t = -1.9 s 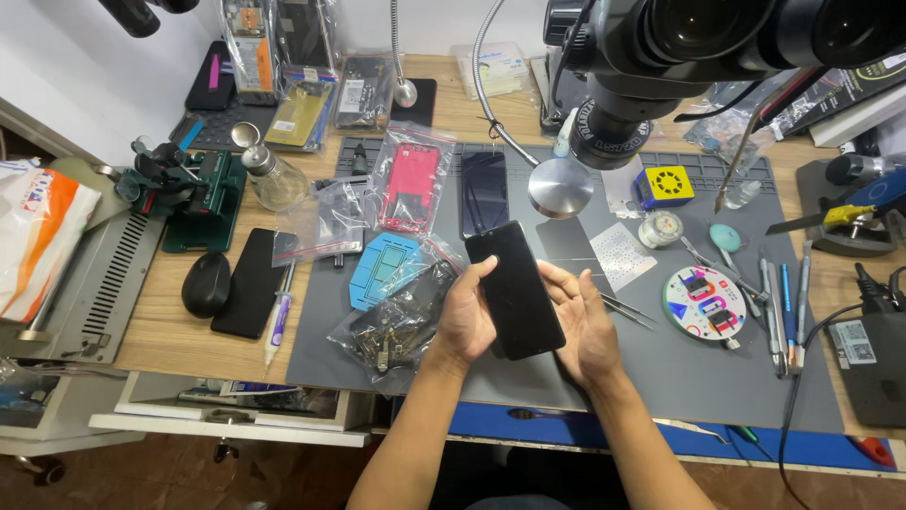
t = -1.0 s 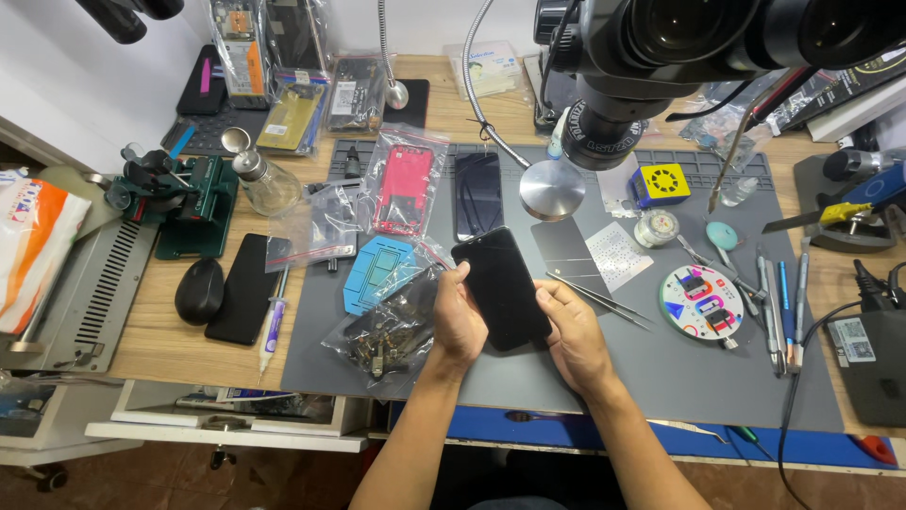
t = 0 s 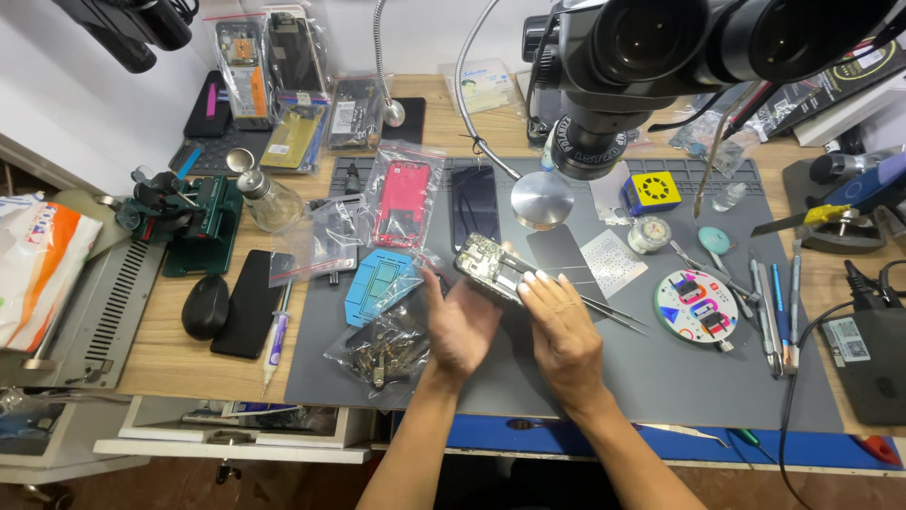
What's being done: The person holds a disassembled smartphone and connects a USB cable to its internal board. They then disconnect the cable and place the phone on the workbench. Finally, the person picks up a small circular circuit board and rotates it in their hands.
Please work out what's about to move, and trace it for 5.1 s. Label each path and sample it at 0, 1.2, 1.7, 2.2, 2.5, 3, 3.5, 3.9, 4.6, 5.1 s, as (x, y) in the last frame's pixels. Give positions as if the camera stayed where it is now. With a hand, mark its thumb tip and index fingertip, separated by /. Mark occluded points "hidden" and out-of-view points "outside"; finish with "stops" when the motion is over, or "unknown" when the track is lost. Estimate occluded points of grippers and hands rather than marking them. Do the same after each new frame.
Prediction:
disassembled black smartphone: (504, 272) (510, 287) (512, 288) (514, 287) (515, 288) (514, 286) (508, 279) (507, 279) (501, 280) (494, 275)
left hand: (422, 276)/(494, 250) (497, 277)/(509, 272) (516, 289)/(511, 266) (520, 293)/(514, 266) (521, 299)/(514, 269) (525, 298)/(518, 267) (520, 298)/(521, 271) (520, 297)/(521, 271) (516, 295)/(514, 266) (512, 293)/(517, 286)
right hand: (535, 314)/(520, 296) (509, 342)/(534, 292) (509, 342)/(534, 290) (509, 341)/(537, 291) (510, 341)/(538, 291) (526, 281)/(528, 279) (513, 273)/(516, 273) (511, 272)/(516, 275) (510, 271)/(508, 273) (491, 291)/(491, 293)

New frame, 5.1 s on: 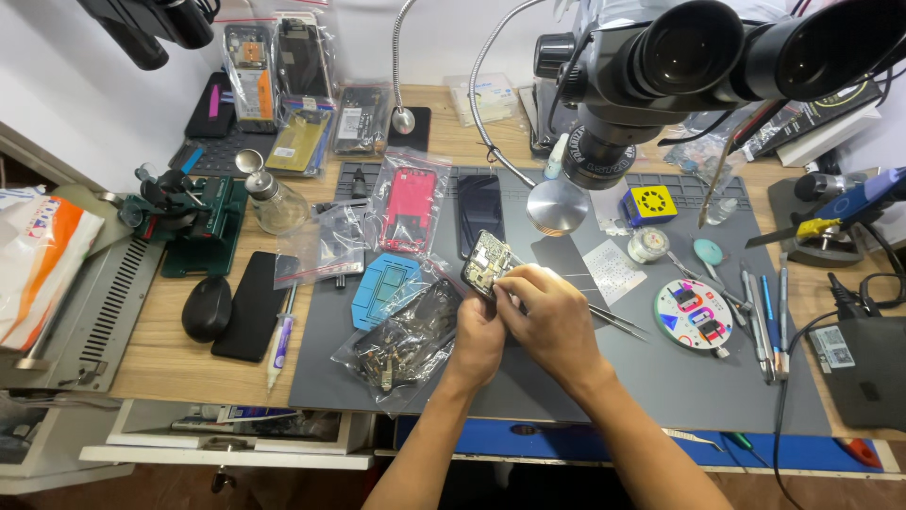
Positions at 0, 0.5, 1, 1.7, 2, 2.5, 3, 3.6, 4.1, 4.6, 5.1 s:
disassembled black smartphone: (503, 280) (502, 281) (504, 282) (512, 291) (515, 290) (516, 290) (523, 294) (526, 298) (525, 301) (524, 305) (512, 309)
left hand: (519, 299)/(524, 292) (524, 301)/(525, 303) (523, 305)/(519, 304) (527, 295)/(531, 285) (516, 320)/(520, 307) (522, 321)/(520, 277) (518, 304)/(517, 279) (527, 304)/(526, 278) (524, 304)/(521, 285) (521, 304)/(522, 286) (512, 299)/(507, 287)
right hand: (501, 296)/(501, 298) (498, 297)/(503, 300) (502, 298)/(506, 304) (539, 278)/(532, 280) (523, 289)/(520, 287) (541, 284)/(532, 276) (540, 288)/(540, 261) (532, 288)/(534, 266) (528, 286)/(527, 262) (532, 289)/(528, 265) (509, 297)/(505, 272)

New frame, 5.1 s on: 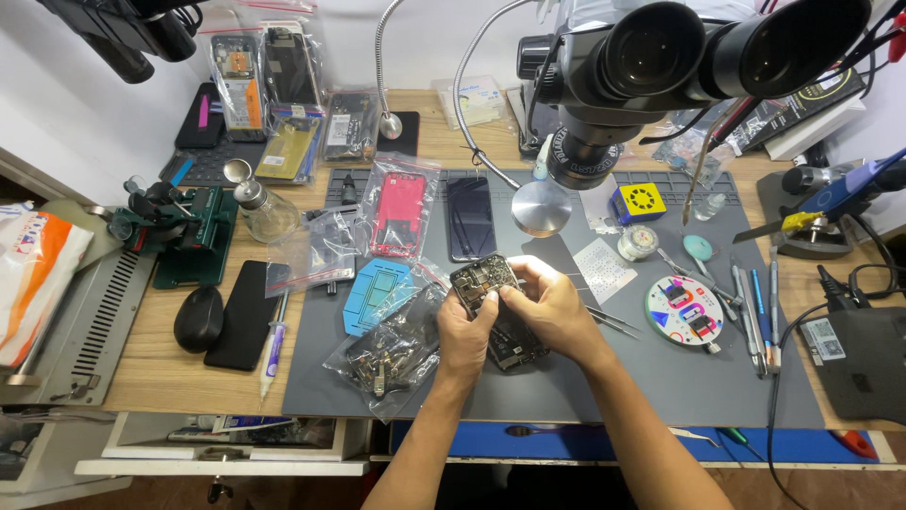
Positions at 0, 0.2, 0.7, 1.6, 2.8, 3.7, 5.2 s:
left hand: (501, 300)/(496, 289) (496, 299)/(487, 288) (492, 301)/(487, 290) (492, 301)/(499, 286) (480, 300)/(479, 284) (470, 292)/(473, 281) (487, 316)/(514, 304)
right hand: (497, 298)/(493, 274) (489, 300)/(487, 280) (489, 298)/(485, 281) (524, 310)/(530, 273) (514, 327)/(520, 283) (520, 327)/(524, 280) (573, 305)/(513, 314)

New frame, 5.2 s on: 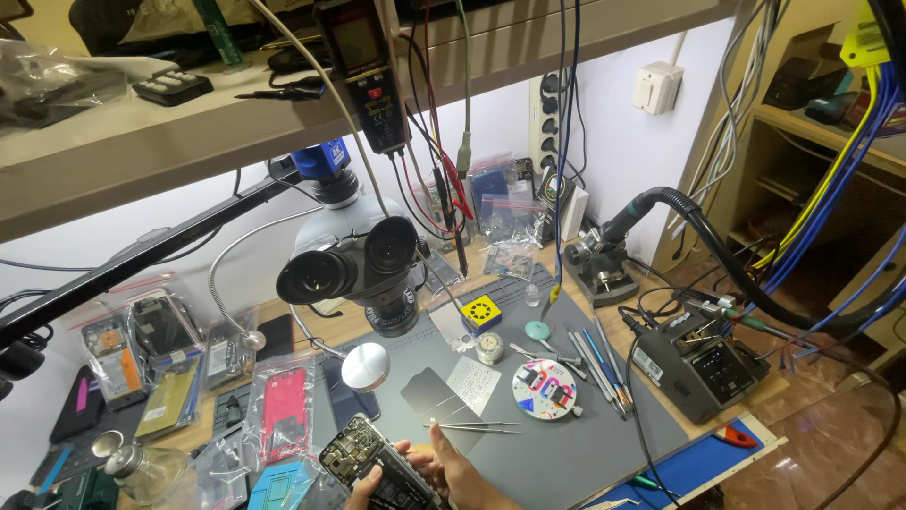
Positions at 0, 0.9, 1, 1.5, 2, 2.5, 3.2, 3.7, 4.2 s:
disassembled black smartphone: (379, 470) (407, 353) (412, 304) (360, 318) (255, 440) (281, 433) (259, 486) (298, 502) (359, 480)
pale green USB cable: (464, 153) (464, 153) (464, 153) outside outside outside outside (565, 457) (438, 473)
left hand: (380, 474)/(409, 450) (410, 339)/(444, 290) (416, 287)/(456, 241) (365, 301)/(402, 250) (254, 424)/(286, 369) (280, 421)/(312, 364) (259, 477)/(284, 417) (300, 494)/(306, 451) (367, 469)/(361, 447)
right hand: (437, 431)/(396, 462) (478, 197)/(500, 152) (465, 158)/(480, 115) outside outside outside (779, 57)/(731, 63) (571, 425)/(562, 439) (452, 484)/(449, 475)

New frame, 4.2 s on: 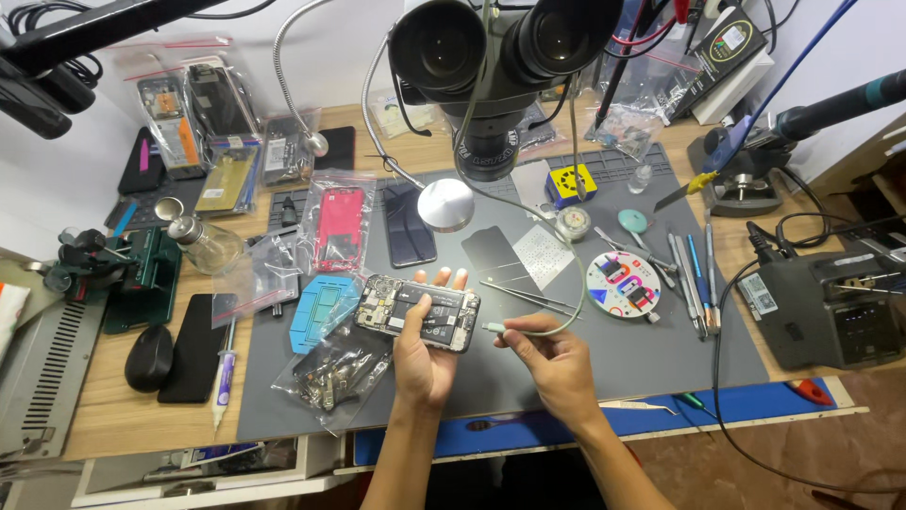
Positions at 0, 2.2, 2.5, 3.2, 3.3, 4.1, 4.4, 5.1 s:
disassembled black smartphone: (418, 313) (479, 291) (478, 294) (475, 301) (476, 301) (477, 304) (477, 303) (484, 299)
pale green USB cable: (495, 329) (548, 284) stops
right hand: (510, 344)/(508, 335) (544, 306)/(529, 301) unknown

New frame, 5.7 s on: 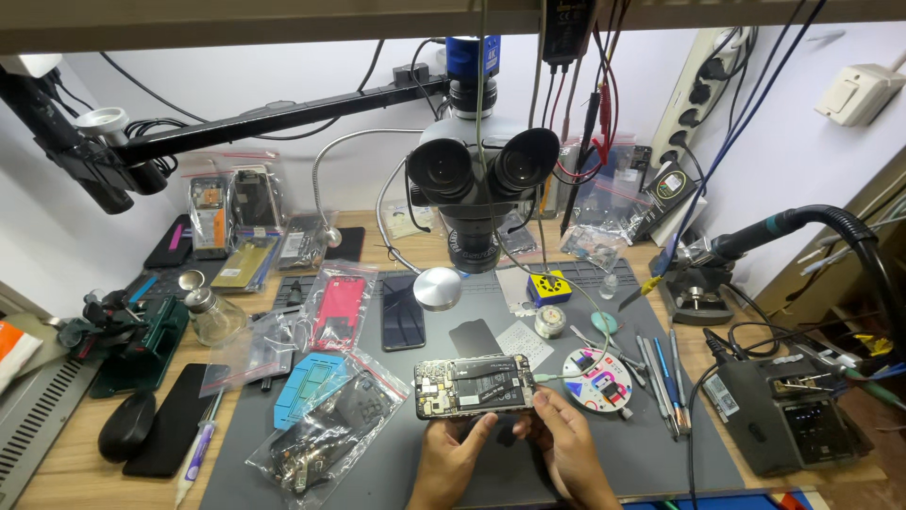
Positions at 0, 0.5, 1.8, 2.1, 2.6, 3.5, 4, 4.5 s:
disassembled black smartphone: (473, 387) (455, 378) (457, 373) (455, 374) (453, 376) stops
left hand: (492, 424)/(491, 405) (463, 403)/(472, 390) (465, 405)/(461, 420) (445, 398)/(452, 401) (437, 395)/(448, 379) (436, 391)/(447, 386) (440, 392)/(442, 374) (438, 393)/(439, 373)
right hand: (537, 405)/(529, 409) (515, 426)/(503, 420) (468, 439)/(440, 401) (470, 434)/(458, 406) (485, 436)/(482, 427) (482, 420)/(473, 407) (442, 421)/(436, 377) (441, 426)/(439, 379)

